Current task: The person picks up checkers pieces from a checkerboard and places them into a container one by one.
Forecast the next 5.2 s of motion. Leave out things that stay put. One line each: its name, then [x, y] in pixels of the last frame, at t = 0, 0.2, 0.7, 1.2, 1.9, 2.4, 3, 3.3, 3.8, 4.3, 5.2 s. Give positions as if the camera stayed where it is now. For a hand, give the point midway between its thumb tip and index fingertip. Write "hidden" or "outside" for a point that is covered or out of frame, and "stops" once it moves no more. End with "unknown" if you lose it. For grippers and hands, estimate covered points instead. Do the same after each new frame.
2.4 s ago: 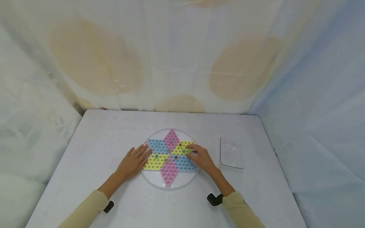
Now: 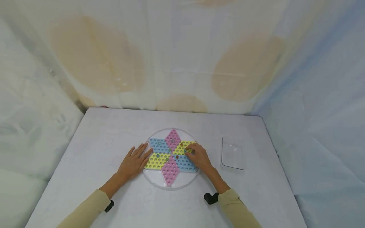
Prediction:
blue glass marble: [185, 151] [185, 151] [188, 147] [198, 145] [217, 143] [224, 143] [225, 143] [224, 144] hidden hidden hidden
right hand: [188, 152] [188, 152] [190, 148] [200, 145] [219, 143] [227, 143] [228, 144] [227, 144] stops

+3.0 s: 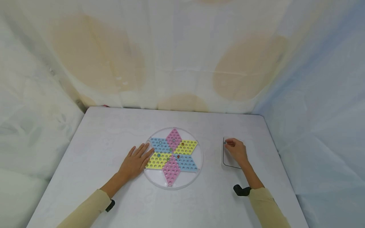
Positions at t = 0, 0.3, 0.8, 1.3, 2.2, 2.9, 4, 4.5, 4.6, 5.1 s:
blue glass marble: [226, 142] [225, 144] hidden hidden hidden hidden hidden [224, 163] stops
right hand: [229, 143] [228, 144] [226, 144] [226, 145] [226, 145] [227, 142] [208, 144] [194, 152] [194, 152] [185, 156]

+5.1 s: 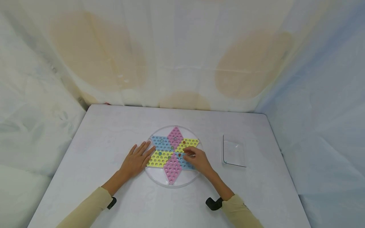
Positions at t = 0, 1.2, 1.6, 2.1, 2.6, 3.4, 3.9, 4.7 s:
red glass marble: [180, 155] [180, 154] [181, 154] [188, 151] [201, 145] [224, 145] [229, 149] [227, 156]
right hand: [186, 154] [182, 156] [183, 155] [190, 152] [203, 146] [226, 145] [231, 149] [229, 156]

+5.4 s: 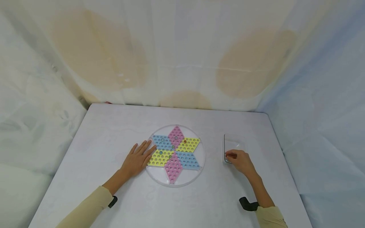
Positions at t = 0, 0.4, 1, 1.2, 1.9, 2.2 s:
red glass marble: [227, 156] [227, 156] [232, 159] [233, 160] [240, 164] [240, 164]
right hand: [229, 157] [229, 156] [225, 147] [218, 146] [193, 145] unknown

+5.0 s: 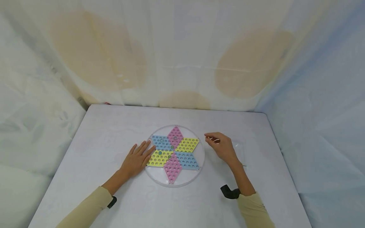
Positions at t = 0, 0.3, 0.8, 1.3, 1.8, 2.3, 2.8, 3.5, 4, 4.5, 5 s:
red glass marble: [206, 137] [214, 139] [226, 142] [230, 150] [229, 154] [228, 156] [228, 157] [228, 157] [228, 161] stops
right hand: [208, 138] [216, 139] [228, 142] [232, 150] [231, 156] [231, 158] [230, 158] [230, 157] [227, 149] [212, 148] [194, 152]

